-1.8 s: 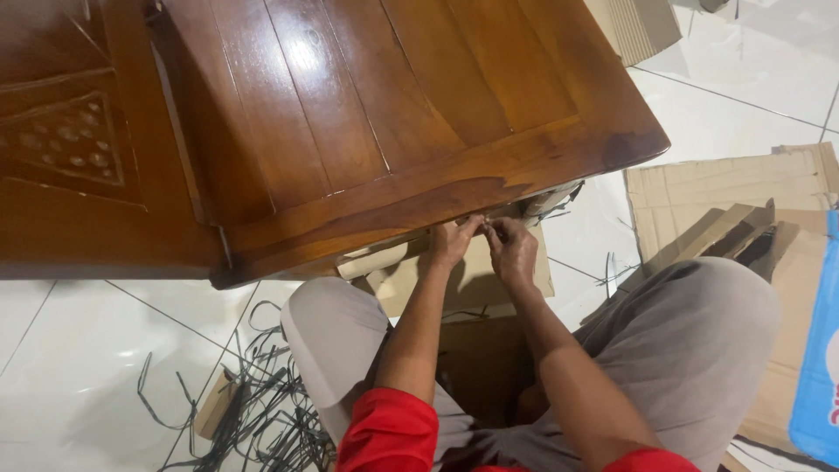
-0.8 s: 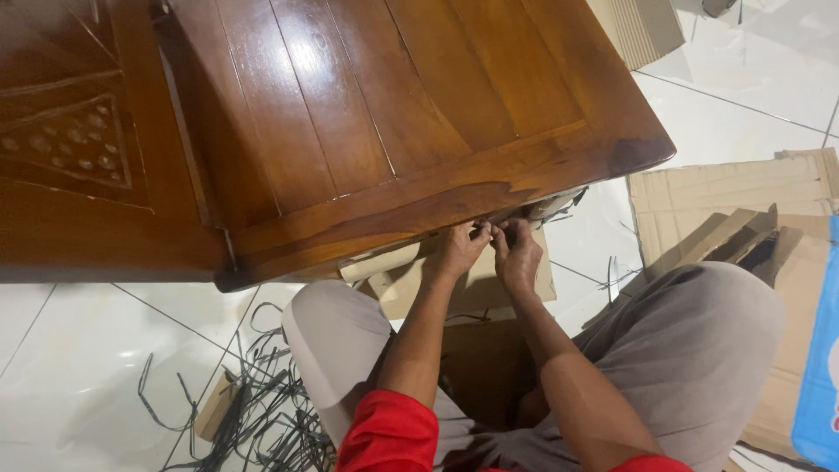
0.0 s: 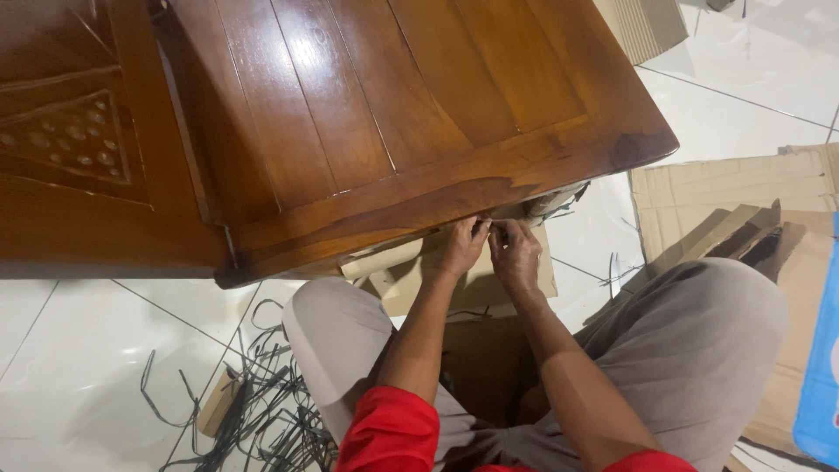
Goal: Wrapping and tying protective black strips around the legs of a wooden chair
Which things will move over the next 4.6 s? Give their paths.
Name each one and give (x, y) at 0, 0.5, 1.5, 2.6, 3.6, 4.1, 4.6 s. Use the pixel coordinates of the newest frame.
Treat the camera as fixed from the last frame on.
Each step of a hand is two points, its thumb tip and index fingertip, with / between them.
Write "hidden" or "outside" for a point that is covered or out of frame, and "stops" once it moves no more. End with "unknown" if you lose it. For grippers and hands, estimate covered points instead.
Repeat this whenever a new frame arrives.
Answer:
short black tying strip: (490, 224) (491, 223) (491, 224) (487, 235) (412, 224) stops
left hand: (486, 228)/(483, 221) (484, 227)/(481, 214) (486, 227)/(484, 222) (475, 220)/(474, 217) (397, 256)/(403, 249) (341, 320)/(338, 319) (327, 337)/(302, 329)
right hand: (496, 230)/(496, 227) (496, 229)/(494, 227) (495, 229)/(496, 231) (493, 260)/(492, 266) (441, 274)/(425, 265) (362, 301)/(369, 297) (366, 298)/(371, 301)

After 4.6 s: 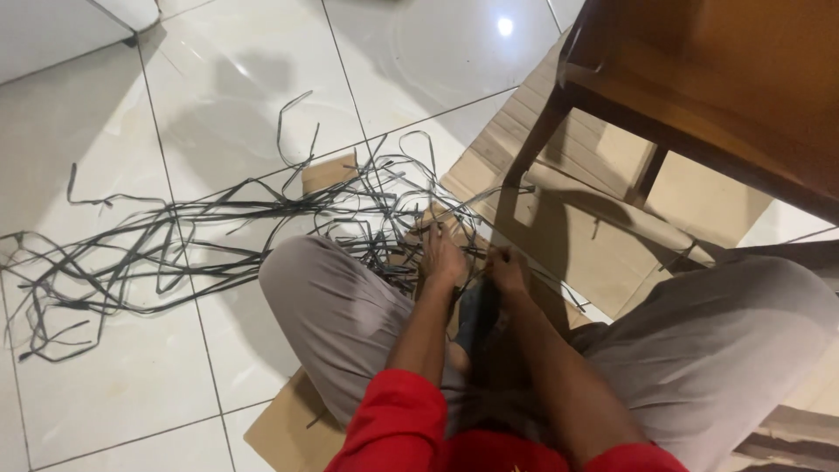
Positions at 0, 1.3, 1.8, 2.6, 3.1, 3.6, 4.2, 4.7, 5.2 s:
long black plastic strip: hidden (441, 217) (465, 228) (467, 207) (496, 223) (486, 222) (487, 225) (487, 227) (494, 226)
left hand: (456, 245)/(443, 222) (438, 218)/(438, 204) (459, 224)/(457, 220) (434, 210)/(432, 203) (499, 215)/(492, 212) (465, 198)/(466, 204) (477, 207)/(470, 206) (464, 205)/(460, 205) (486, 227)/(489, 216)
right hand: (494, 249)/(491, 254) (473, 268)/(474, 262) (481, 244)/(480, 238) (520, 215)/(515, 213) (508, 224)/(507, 226) (502, 230)/(503, 232) (497, 235)/(500, 240) (523, 233)/(523, 242) (498, 229)/(500, 229)

